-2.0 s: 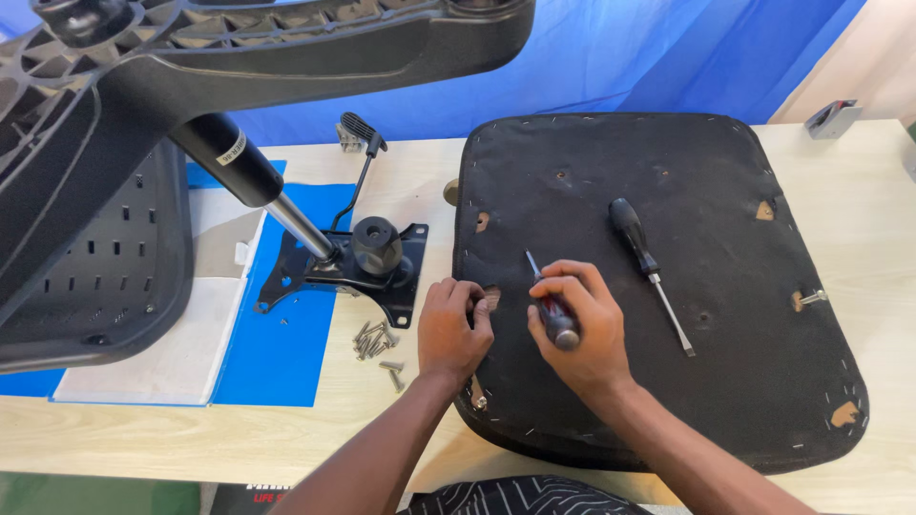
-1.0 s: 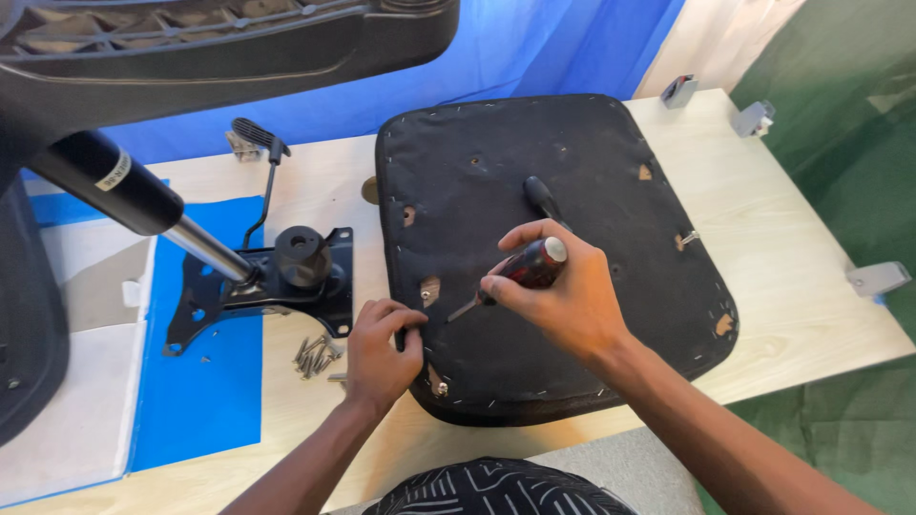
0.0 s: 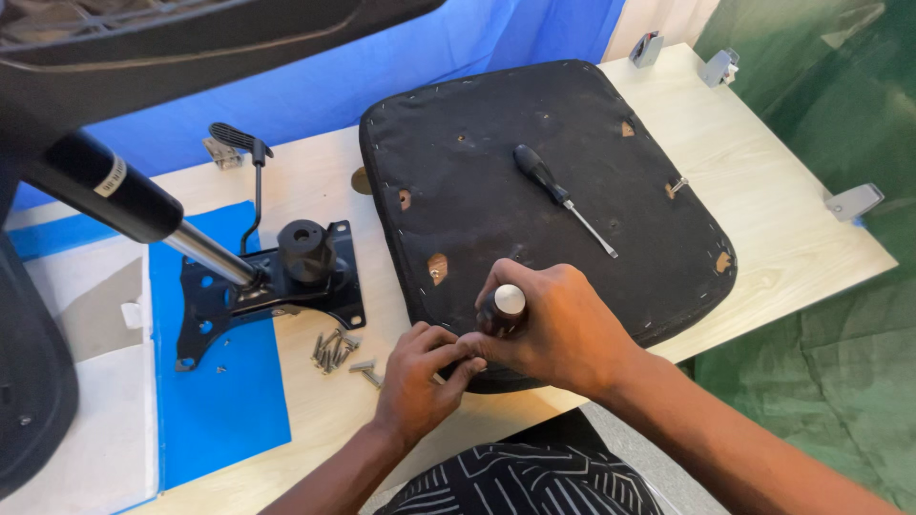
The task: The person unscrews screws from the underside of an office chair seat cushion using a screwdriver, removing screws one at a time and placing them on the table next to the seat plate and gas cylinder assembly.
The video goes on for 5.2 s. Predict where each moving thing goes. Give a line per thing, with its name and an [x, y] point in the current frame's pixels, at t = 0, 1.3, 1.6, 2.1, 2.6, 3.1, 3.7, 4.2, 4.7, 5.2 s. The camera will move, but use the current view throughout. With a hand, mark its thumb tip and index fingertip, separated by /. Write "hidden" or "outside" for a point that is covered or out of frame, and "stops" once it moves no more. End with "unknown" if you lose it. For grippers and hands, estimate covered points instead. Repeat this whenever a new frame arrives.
dark red screwdriver with silver cap: [502, 312] [476, 311] [494, 317] [460, 309] [475, 312] [465, 323] [444, 326] [474, 301] [481, 302] [470, 301]
right hand: [468, 348]/[497, 310] [478, 348]/[459, 306] [465, 345]/[474, 292] [451, 348]/[439, 312] [441, 345]/[443, 308] [460, 361]/[457, 311] [454, 358]/[442, 315] [452, 337]/[474, 288] [472, 338]/[456, 301] [464, 339]/[449, 306]

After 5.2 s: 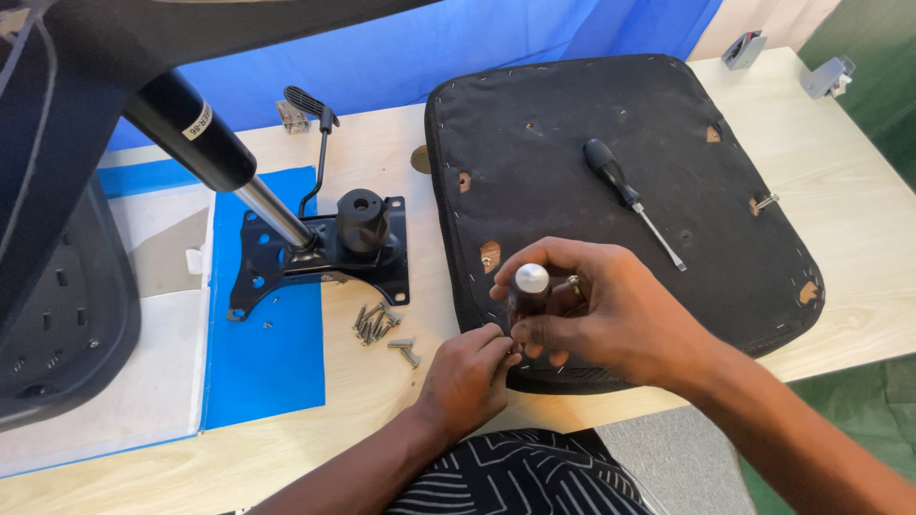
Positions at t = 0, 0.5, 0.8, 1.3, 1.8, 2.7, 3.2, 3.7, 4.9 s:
dark red screwdriver with silver cap: [528, 295] [543, 307] [525, 309] [540, 306] [522, 296] [538, 336] [553, 301] [555, 312] [562, 305]
left hand: [514, 357]/[514, 352] [521, 359]/[509, 354] [511, 364]/[502, 365] [520, 364]/[508, 358] [517, 362]/[514, 346] [525, 371]/[521, 352] stops
right hand: [517, 334]/[504, 297] [494, 330]/[533, 284] [517, 352]/[500, 315] [504, 340]/[511, 296] [517, 335]/[512, 282] [522, 371]/[513, 333] [518, 337]/[523, 294] [506, 321]/[561, 292] [512, 308]/[544, 300]

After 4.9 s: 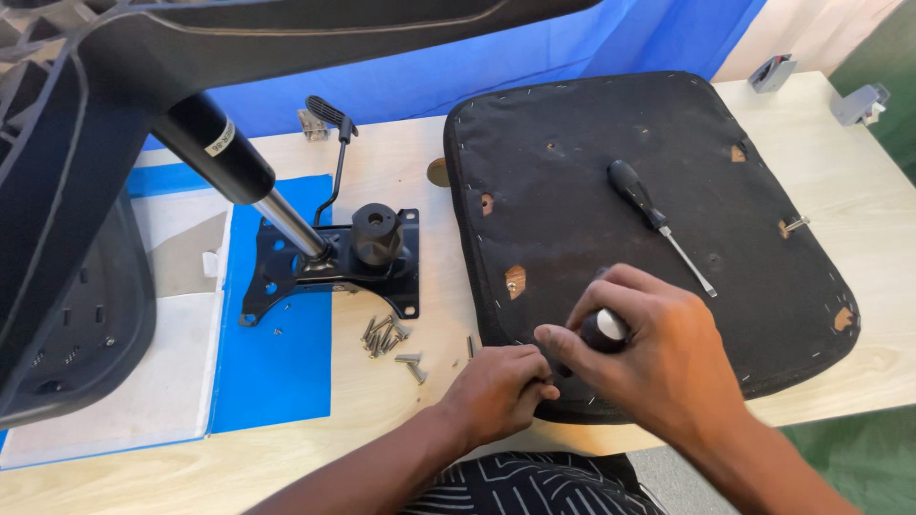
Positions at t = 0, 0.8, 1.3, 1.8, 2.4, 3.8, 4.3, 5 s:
dark red screwdriver with silver cap: [600, 333] [580, 324] [588, 339] [548, 348] [588, 341] [579, 327] [564, 333] [562, 328]
right hand: [547, 334]/[580, 328] [529, 330]/[551, 311] [551, 356]/[604, 326] [534, 379]/[521, 343] [530, 365]/[551, 339] [537, 341]/[595, 315] [555, 377]/[540, 334] [538, 375]/[529, 324]

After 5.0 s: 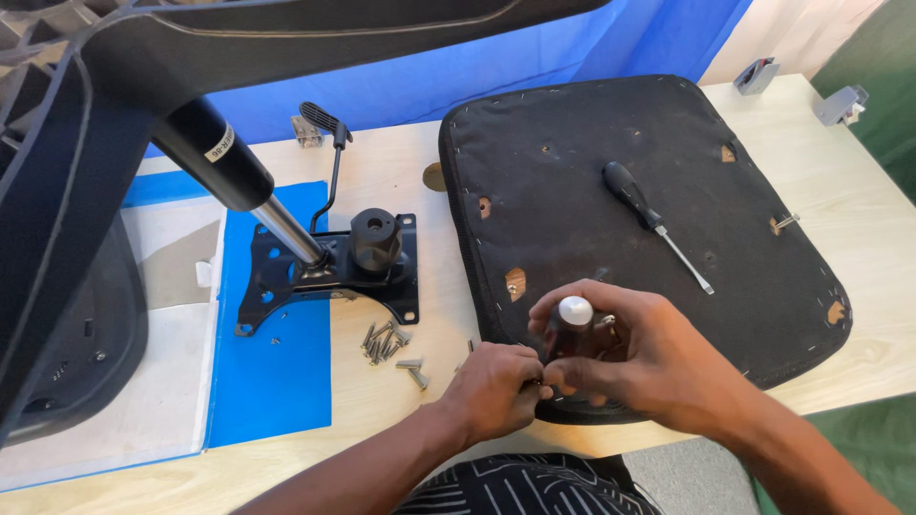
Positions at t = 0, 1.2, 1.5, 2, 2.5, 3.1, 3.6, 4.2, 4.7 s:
dark red screwdriver with silver cap: [570, 326] [580, 341] [567, 343] [571, 353] [581, 335] [582, 343] [563, 338] [564, 343] [589, 343]
left hand: [546, 389]/[541, 389] [558, 395]/[548, 381] [541, 399]/[541, 389] [552, 390]/[547, 394] [541, 396]/[524, 394] [553, 409]/[529, 393] [544, 398]/[552, 387] [536, 395]/[554, 389] [561, 398]/[568, 384]
right hand: [548, 374]/[536, 324] [540, 366]/[578, 328] [550, 394]/[536, 342] [531, 364]/[575, 328] [564, 371]/[552, 331] [538, 367]/[585, 325] [552, 372]/[538, 322] [549, 381]/[537, 335] [548, 363]/[589, 327]

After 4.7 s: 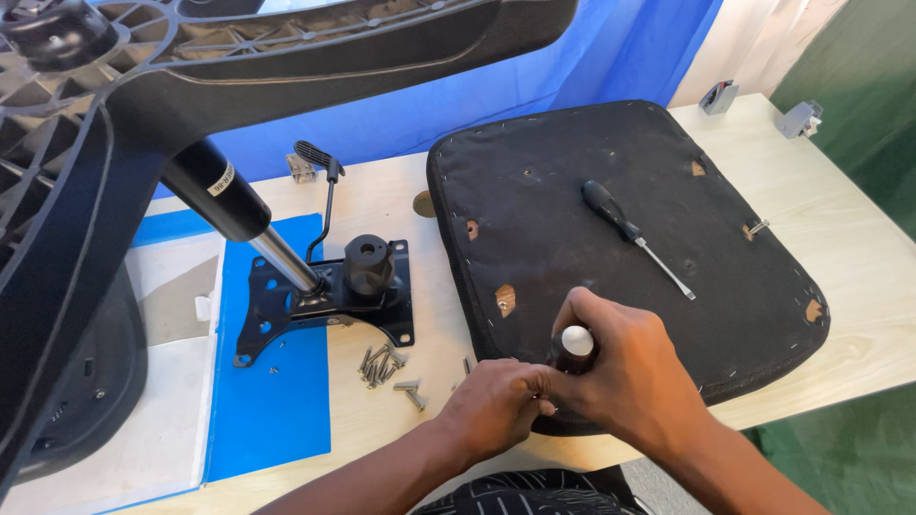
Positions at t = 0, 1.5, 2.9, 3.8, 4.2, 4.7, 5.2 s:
dark red screwdriver with silver cap: [571, 351] [587, 352] [576, 339] [575, 335] [577, 332] [581, 341] [572, 340]
left hand: [552, 408]/[558, 395] [554, 407]/[533, 404] [529, 414]/[529, 409] [545, 404]/[538, 399] [545, 416]/[524, 406] [552, 408]/[536, 406] [549, 406]/[535, 403]
right hand: [535, 372]/[570, 336] [534, 357]/[571, 323] [547, 367]/[578, 337] [561, 367]/[559, 326] [542, 353]/[591, 325] [532, 362]/[591, 330] [548, 375]/[559, 324]

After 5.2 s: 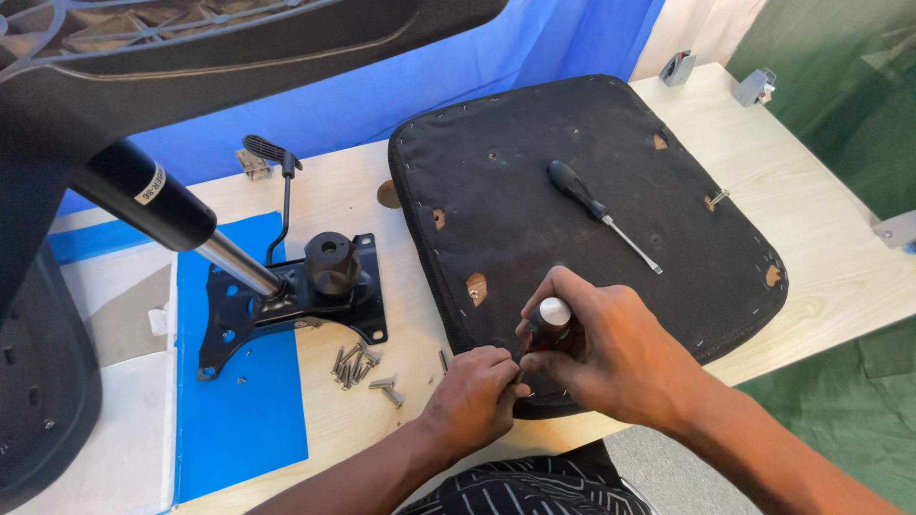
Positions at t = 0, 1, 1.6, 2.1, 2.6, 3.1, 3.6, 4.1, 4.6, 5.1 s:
dark red screwdriver with silver cap: [547, 326] [550, 342] [554, 345] [559, 356] [607, 291] [652, 247] [721, 219] [772, 192] [764, 192] [806, 173]
left hand: [528, 389]/[514, 388] [527, 389]/[513, 395] [524, 394]/[517, 390] [511, 394]/[513, 375] [508, 386]/[506, 377] [527, 366]/[529, 332] [658, 262]/[653, 233] [683, 261]/[682, 253] [682, 243]/[678, 237] [703, 228]/[693, 224]
right hand: [523, 363]/[532, 310] [542, 377]/[520, 309] [538, 375]/[552, 327] [525, 358]/[575, 333] [591, 292]/[621, 259] [647, 254]/[664, 218] [708, 235]/[720, 196] [754, 200]/[766, 168] [731, 204]/[744, 180] [788, 179]/[795, 158]

